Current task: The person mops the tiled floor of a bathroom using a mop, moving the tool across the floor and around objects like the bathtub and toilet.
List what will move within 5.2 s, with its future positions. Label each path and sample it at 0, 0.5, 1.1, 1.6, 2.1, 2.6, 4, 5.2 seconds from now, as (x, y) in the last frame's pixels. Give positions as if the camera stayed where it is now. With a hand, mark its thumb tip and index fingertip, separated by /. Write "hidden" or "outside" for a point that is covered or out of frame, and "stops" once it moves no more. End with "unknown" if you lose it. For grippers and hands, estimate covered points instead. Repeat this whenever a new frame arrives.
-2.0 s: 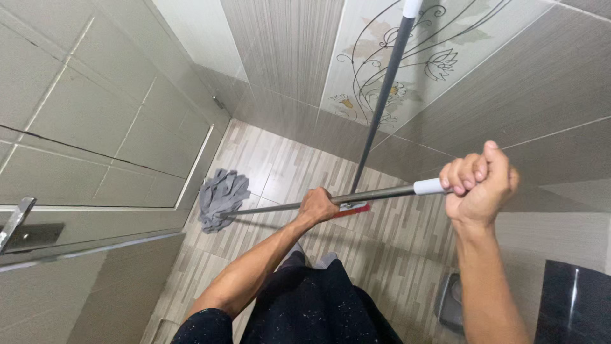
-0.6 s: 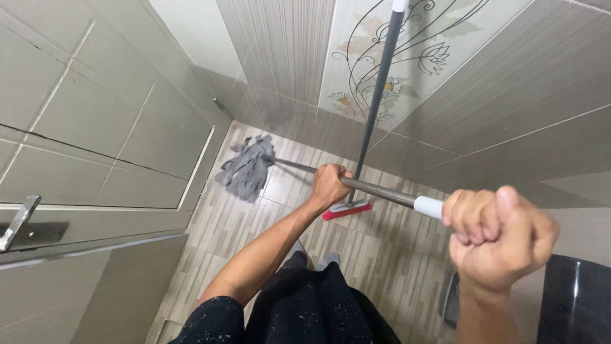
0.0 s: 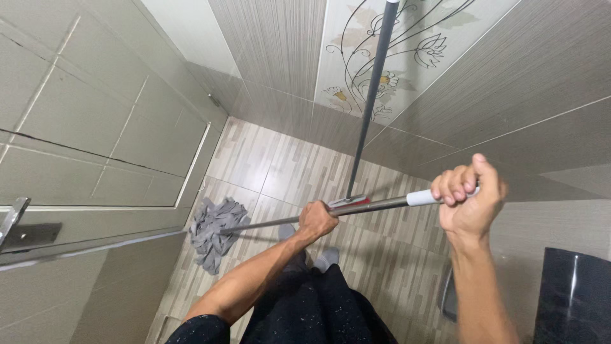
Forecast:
gray strip mop with metal handle: (292, 220) (318, 170) (320, 212) (323, 218) (308, 228) (291, 267) (342, 285) (382, 264)
left hand: (334, 214)/(330, 210) (362, 171)/(357, 178) (362, 205)/(356, 207) (367, 209)/(361, 216) (357, 218)/(350, 221) (341, 252)/(336, 254) (377, 264)/(371, 269) (421, 241)/(411, 247)
right hand: (483, 157)/(476, 188) (571, 207)/(536, 227) (584, 201)/(545, 238) (607, 226)/(567, 251) (583, 282)/(536, 305) (549, 326)/outside outside outside

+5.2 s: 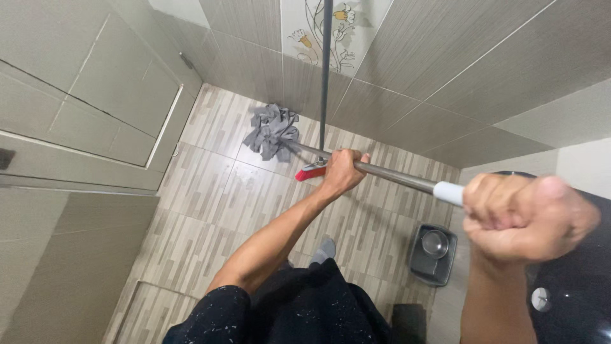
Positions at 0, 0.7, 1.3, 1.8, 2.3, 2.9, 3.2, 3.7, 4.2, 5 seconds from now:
gray strip mop with metal handle: (322, 154) (270, 181) (266, 203) (263, 164) (270, 231) (296, 198) (289, 244) (295, 206) (275, 276) (284, 244)
left hand: (368, 155)/(361, 164) (321, 172)/(316, 179) (315, 190)/(311, 191) (321, 160)/(309, 173) (322, 206)/(315, 213) (350, 176)/(337, 193) (334, 210)/(326, 225) (346, 181)/(337, 199) (328, 240)/(321, 249) (346, 220)/(331, 232)
right hand: (519, 185)/(517, 219) (502, 161)/(468, 193) (461, 104)/(448, 144) (464, 200)/(444, 227) (482, 131)/(462, 174) (518, 216)/(524, 234) (499, 162)/(487, 197) (507, 267)/(529, 265) (483, 175)/(475, 211) (520, 301)/(511, 300)

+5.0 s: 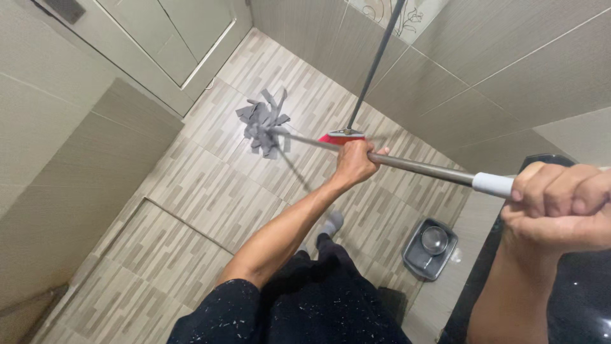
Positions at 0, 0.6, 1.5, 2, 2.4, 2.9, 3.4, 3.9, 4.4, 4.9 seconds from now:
gray strip mop with metal handle: (331, 147) (350, 161) (347, 178) (344, 191) (344, 202) (338, 216) (323, 224) (334, 232) (394, 256) (411, 261)
left hand: (389, 150)/(369, 161) (396, 162)/(382, 173) (395, 165)/(379, 182) (392, 172)/(377, 188) (389, 177)/(379, 194) (388, 190)/(375, 209) (376, 205)/(363, 219) (381, 223)/(368, 228) (451, 265)/(425, 270) (453, 267)/(427, 267)
right hand: (580, 197)/(562, 209) outside/(599, 230) outside/(609, 195) outside/(602, 182) outside/(607, 188) outside/(606, 216) (600, 250)/(585, 268) outside/(592, 278) outside outside

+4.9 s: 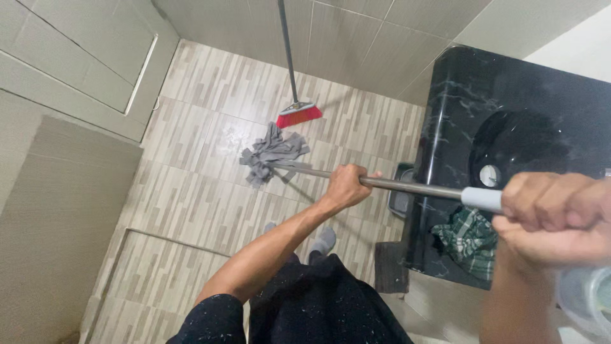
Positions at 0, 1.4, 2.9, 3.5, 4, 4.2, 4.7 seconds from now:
gray strip mop with metal handle: (324, 174) (222, 177) (328, 204) (208, 175) (229, 200) (186, 188) (191, 201)
left hand: (380, 173)/(362, 184) (286, 194)/(272, 199) (380, 241)/(354, 247) (267, 210)/(246, 213) (282, 245)/(263, 248) (249, 221)/(233, 225) (256, 238)/(239, 241)
right hand: (571, 210)/(567, 223) (420, 228)/(386, 257) outside (311, 299)/(323, 331) outside outside outside

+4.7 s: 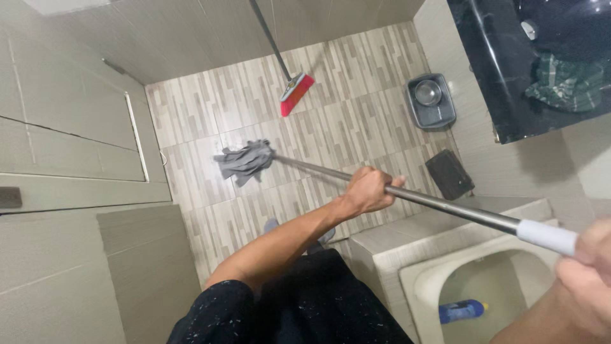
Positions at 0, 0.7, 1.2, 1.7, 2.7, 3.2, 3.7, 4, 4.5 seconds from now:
gray strip mop with metal handle: (343, 176) (223, 194) (271, 193) (247, 203) (278, 211) (345, 205) (325, 221) (390, 205) (345, 202)
left hand: (403, 179)/(383, 195) (291, 194)/(278, 206) (330, 211)/(318, 219) (310, 208)/(296, 218) (335, 217)/(322, 226) (395, 233)/(374, 242) (375, 234)/(359, 243) (436, 238)/(411, 243) (385, 222)/(376, 224)
right hand: (609, 276)/(600, 279) (420, 245)/(405, 267) (407, 342)/outside (474, 295)/(443, 315) (526, 307)/(484, 322) outside outside outside outside/(599, 329)

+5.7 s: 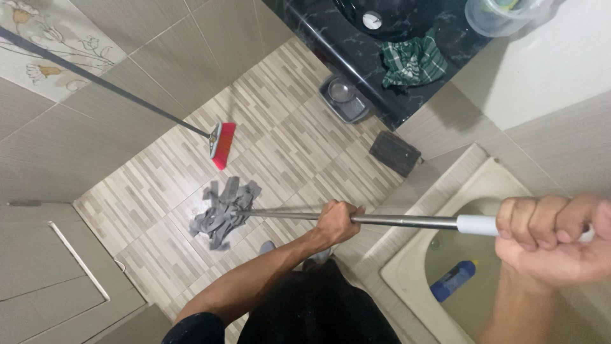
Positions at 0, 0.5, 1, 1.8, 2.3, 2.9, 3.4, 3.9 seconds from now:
gray strip mop with metal handle: (312, 216) (363, 160) (341, 190) (383, 157) (360, 157) (331, 175) (376, 249) (307, 180)
left hand: (365, 208)/(354, 220) (411, 176)/(402, 180) (388, 189)/(377, 201) (417, 191)/(411, 191) (384, 210)/(382, 209) (353, 222)/(345, 219) (387, 309)/(372, 298) (324, 218)/(317, 216)
right hand: outside/(569, 237) outside/(610, 286) outside/(610, 241) outside/(597, 297) outside outside outside outside

